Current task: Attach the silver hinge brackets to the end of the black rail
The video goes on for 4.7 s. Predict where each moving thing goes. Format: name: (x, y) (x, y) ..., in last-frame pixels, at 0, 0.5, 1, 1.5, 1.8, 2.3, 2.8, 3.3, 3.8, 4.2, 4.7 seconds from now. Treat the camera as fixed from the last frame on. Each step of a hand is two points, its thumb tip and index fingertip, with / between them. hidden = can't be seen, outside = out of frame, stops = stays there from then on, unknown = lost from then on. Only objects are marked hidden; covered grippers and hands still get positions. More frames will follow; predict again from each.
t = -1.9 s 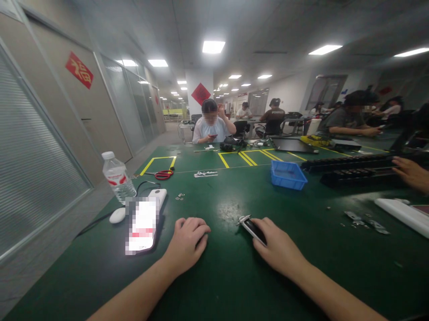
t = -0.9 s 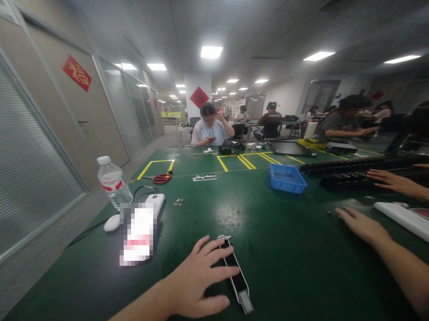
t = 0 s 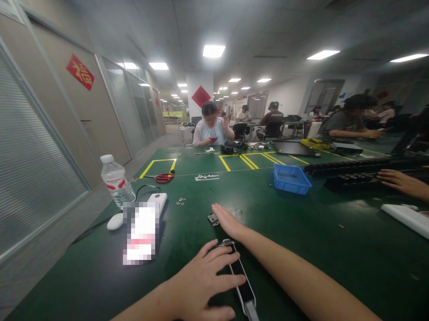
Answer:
black rail with silver frame: (241, 280) (237, 267) (235, 260) (240, 277) (240, 276) (240, 279) (238, 278) (238, 278) (241, 281) (241, 282) (230, 294)
silver hinge brackets: (214, 219) (216, 219) (216, 219) (216, 219) (216, 219) (216, 219) (216, 219) (219, 220) (201, 224) (194, 224) (191, 224)
left hand: (230, 319)/(249, 283) (231, 289)/(247, 276) (230, 276)/(243, 256) (235, 313)/(248, 282) (230, 312)/(247, 282) (222, 260)/(233, 250) (205, 239)/(212, 228) (218, 224)/(222, 216) (199, 221)/(201, 223) (192, 222)/(194, 223) (186, 227)/(194, 222)
right hand: (215, 208)/(209, 206) (252, 178)/(257, 173) (256, 186)/(258, 187) (272, 196)/(271, 190) (286, 204)/(285, 203) (316, 215)/(315, 218) (230, 217)/(230, 216) (228, 228)/(227, 228) (223, 253)/(221, 240) (221, 256)/(220, 248) (210, 265)/(207, 259)

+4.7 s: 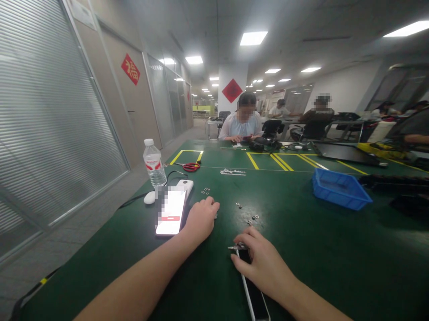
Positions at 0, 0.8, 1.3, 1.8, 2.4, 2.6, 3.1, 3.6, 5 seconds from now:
black rail with silver frame: (253, 290) (251, 284) stops
small silver washer: hidden (253, 224) (252, 226) (244, 237) (238, 240) (236, 241) (232, 243) stops
left hand: (212, 213)/(220, 211) (235, 245)/(244, 248) (238, 241)/(243, 241) (241, 240)/(243, 242) (223, 231)/(228, 232) (223, 235)/(229, 236) (227, 242)/(233, 242) (228, 243)/(233, 244) (227, 245)/(233, 246)
right hand: (235, 255)/(232, 248) (257, 227)/(254, 227) (254, 228)/(253, 233) (245, 237)/(243, 245) (251, 244)/(245, 241) (249, 250)/(246, 249) (248, 251)/(248, 251) stops

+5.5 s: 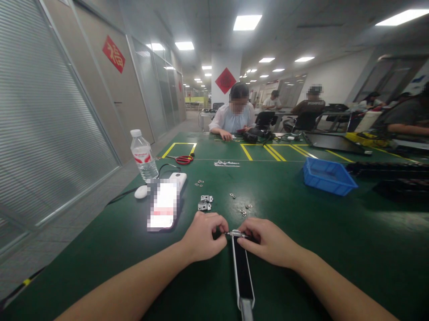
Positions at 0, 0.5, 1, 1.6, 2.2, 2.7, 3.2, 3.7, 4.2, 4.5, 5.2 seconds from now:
right hand: (241, 240)/(241, 241) (241, 241)/(241, 241) (241, 241)/(241, 240) (241, 241)/(240, 240) (241, 241)/(240, 240) (241, 241)/(241, 240) (253, 236)/(249, 239) (246, 235)/(247, 240) (248, 219)/(239, 210) (249, 218)/(242, 216) (249, 221)/(247, 225)

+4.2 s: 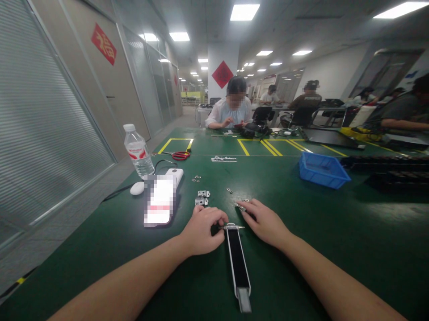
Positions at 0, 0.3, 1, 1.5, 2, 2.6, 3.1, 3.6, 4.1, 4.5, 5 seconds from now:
small silver washer: (241, 208) (243, 210) (244, 213) (243, 225) (242, 227) (240, 226) (240, 225) (239, 227) (239, 227) hidden hidden
right hand: (244, 212)/(235, 204) (245, 212)/(238, 210) (245, 215)/(243, 218) (246, 227)/(243, 229) (246, 228)/(242, 230) (247, 227)/(241, 229) (243, 228)/(240, 227) (241, 232)/(236, 225) (242, 234)/(235, 227) (250, 217)/(242, 212) (248, 216)/(246, 216)

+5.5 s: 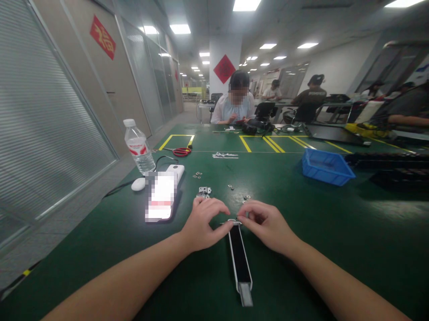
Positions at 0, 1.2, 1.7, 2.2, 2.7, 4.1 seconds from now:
small silver washer: (237, 217) (220, 221) (223, 226) (224, 228) (224, 223) (223, 221)
left hand: (231, 222)/(229, 217) (215, 217)/(220, 217) (218, 223)/(222, 223) (221, 228)/(224, 225) (224, 228)/(225, 225) (223, 223)/(221, 224)
right hand: (239, 217)/(239, 220) (242, 227)/(243, 229) (242, 227)/(245, 231) (245, 225)/(247, 229) stops

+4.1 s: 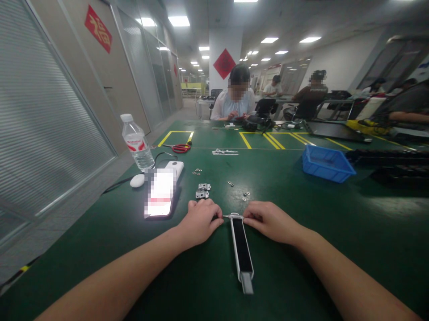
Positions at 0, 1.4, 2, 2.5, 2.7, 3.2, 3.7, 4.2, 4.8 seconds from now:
left hand: (222, 220)/(220, 221) (221, 219)/(220, 220) (216, 208)/(216, 212) (215, 214)/(214, 215) stops

